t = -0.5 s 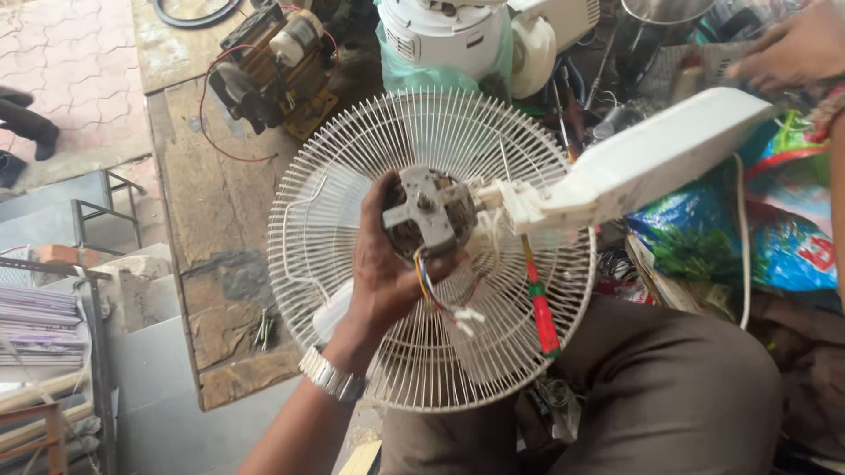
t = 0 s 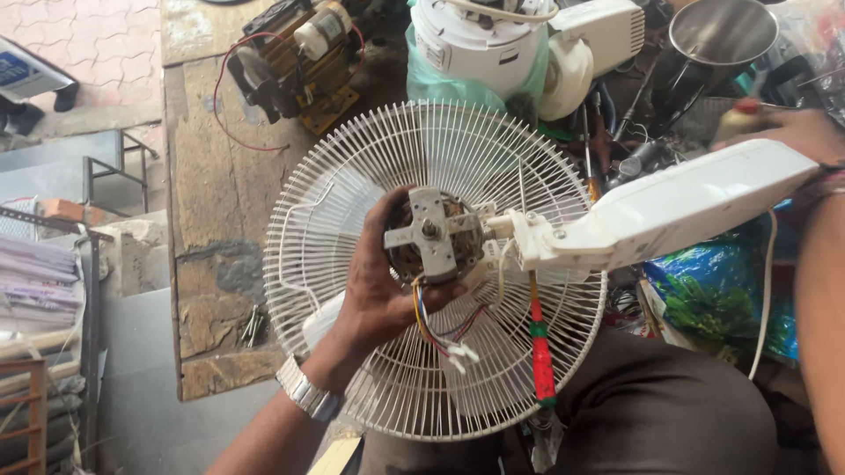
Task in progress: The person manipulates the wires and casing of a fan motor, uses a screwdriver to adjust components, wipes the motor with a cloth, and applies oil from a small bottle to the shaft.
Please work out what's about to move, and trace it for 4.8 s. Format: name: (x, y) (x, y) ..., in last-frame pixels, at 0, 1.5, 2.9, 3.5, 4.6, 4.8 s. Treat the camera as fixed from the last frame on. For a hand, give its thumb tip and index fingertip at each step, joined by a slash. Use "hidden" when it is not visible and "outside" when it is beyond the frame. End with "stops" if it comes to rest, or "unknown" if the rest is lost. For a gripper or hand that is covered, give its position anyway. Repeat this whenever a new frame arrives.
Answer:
small oil bottle with red cap: (739, 125) (513, 232) (496, 274) (455, 299) (524, 230) (512, 232)
white fan with exposed metal motor: (432, 237) (416, 233) stops
left hand: (460, 297)/(405, 190) (439, 290)/(387, 188) stops
right hand: (722, 123)/(742, 90) (506, 243)/(546, 184) (475, 282)/(518, 233) (457, 321)/(455, 291) (513, 243)/(562, 182) (498, 245)/(544, 187)

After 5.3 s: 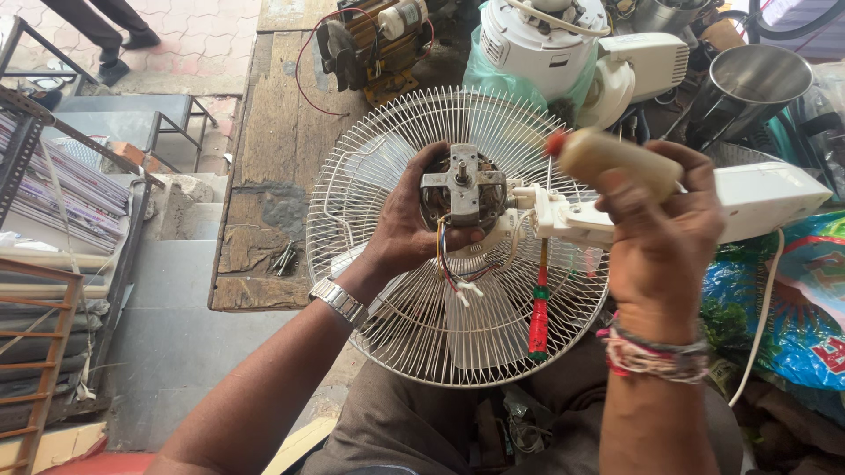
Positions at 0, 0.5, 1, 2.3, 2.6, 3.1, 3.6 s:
small oil bottle with red cap: (617, 164) (726, 62) (695, 126) (676, 132) stops
left hand: (476, 244)/(444, 146) (472, 241)/(443, 143) (475, 241)/(444, 144) (472, 247)/(431, 128) (480, 241)/(437, 127) (478, 240)/(425, 120) (446, 231)/(412, 116)
right hand: (620, 174)/(657, 142) (712, 76)/(806, 18) (689, 122)/(717, 105) (479, 251)/(494, 134) (476, 247)/(502, 123) (477, 250)/(494, 126) (485, 250)/(500, 123)

